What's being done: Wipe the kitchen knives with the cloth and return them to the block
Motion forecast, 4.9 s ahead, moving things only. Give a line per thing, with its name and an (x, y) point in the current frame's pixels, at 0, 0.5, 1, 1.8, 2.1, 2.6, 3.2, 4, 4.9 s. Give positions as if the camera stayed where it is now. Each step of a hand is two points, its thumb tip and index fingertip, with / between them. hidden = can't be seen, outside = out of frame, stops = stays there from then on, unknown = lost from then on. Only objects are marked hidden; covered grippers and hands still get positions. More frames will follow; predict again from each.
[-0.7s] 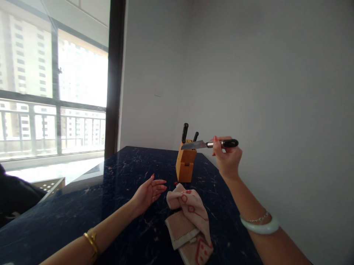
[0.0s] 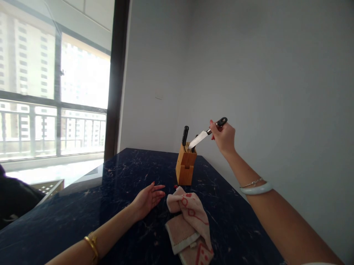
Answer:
black-handled kitchen knife: (208, 132) (195, 131) (194, 130) (196, 133) (197, 133) (198, 128) (208, 124) (200, 142) (196, 148)
right hand: (212, 122)/(211, 131) (191, 119)/(197, 126) (190, 117)/(195, 126) (193, 121)/(196, 129) (197, 122)/(197, 130) (197, 116)/(198, 124) (207, 111)/(208, 119) (198, 131)/(202, 141) (194, 164)/(193, 164)

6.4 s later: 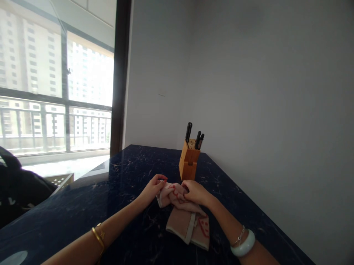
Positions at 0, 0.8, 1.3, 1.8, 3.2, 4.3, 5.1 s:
pink and red patterned cloth: (185, 213) (178, 195) (180, 195) (180, 196) (182, 188) (182, 184) (182, 188)
left hand: (167, 181)/(167, 180) (158, 179)/(158, 174) (163, 178)/(163, 178) (164, 187)/(160, 179) (159, 183)/(160, 182) (157, 182)/(159, 180) (160, 190)/(163, 183)
right hand: (186, 196)/(182, 192) (185, 179)/(183, 178) (184, 181)/(187, 184) (195, 201)/(198, 199) (204, 195)/(203, 194) (207, 173)/(204, 171) (207, 179)/(204, 176)

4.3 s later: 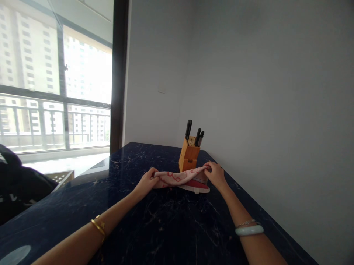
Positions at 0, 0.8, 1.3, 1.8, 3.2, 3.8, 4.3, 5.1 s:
pink and red patterned cloth: (183, 180) (182, 184) (180, 186) (181, 187) (181, 197) (179, 192) stops
left hand: (157, 178)/(159, 176) (160, 185)/(164, 179) unknown
right hand: (206, 169)/(204, 168) (207, 175)/(204, 172) (204, 194)/(201, 184) (207, 194)/(202, 193) (201, 180)/(199, 180) (200, 176)/(196, 175) (203, 180)/(203, 175) (203, 181)/(204, 180)

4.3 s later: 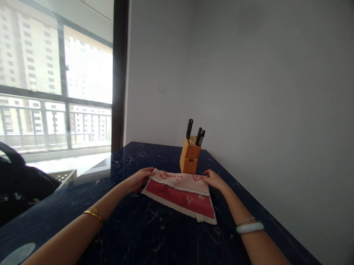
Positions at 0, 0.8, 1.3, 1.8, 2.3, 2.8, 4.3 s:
left hand: (155, 173)/(157, 169) (153, 184)/(155, 173) (154, 180)/(157, 174) (153, 179)/(150, 178) (150, 175)/(150, 176) (150, 176)/(151, 172) (145, 197)/(139, 200)
right hand: (204, 179)/(203, 174) (204, 180)/(205, 179) (206, 181)/(206, 179) (205, 182)/(207, 182) (205, 180)/(207, 181) (205, 181)/(208, 181) (213, 205)/(219, 206)

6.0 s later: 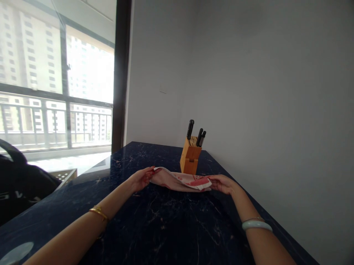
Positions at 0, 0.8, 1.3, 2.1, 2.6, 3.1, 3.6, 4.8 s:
pink and red patterned cloth: (180, 181) (180, 180) (181, 182) (182, 182) (182, 183) (172, 182) (163, 178) (179, 183)
left hand: (154, 167)/(156, 170) (155, 167)/(156, 170) (158, 168)/(159, 170) (159, 182)/(162, 184) (174, 193)/(177, 189) (177, 202)/(179, 192) (175, 200)/(177, 191) (159, 178)/(159, 181)
right hand: (208, 178)/(204, 179) (200, 182)/(199, 179) (203, 177)/(205, 178) (204, 181)/(206, 183) (205, 178)/(207, 180) (180, 167)/(182, 168) (150, 173)/(155, 172) (191, 184)/(195, 188)

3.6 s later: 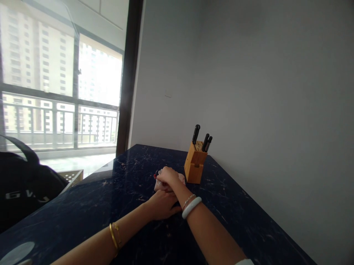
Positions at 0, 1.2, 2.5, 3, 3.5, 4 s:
pink and red patterned cloth: (170, 183) (186, 189) (218, 191) stops
wooden knife block with knives: (195, 163) (195, 163) hidden (202, 162) (207, 162) (209, 163)
left hand: (183, 208)/(185, 197) (166, 184)/(166, 186) (168, 190)/(167, 196) stops
right hand: (157, 178)/(161, 177) (198, 190)/(202, 195) unknown

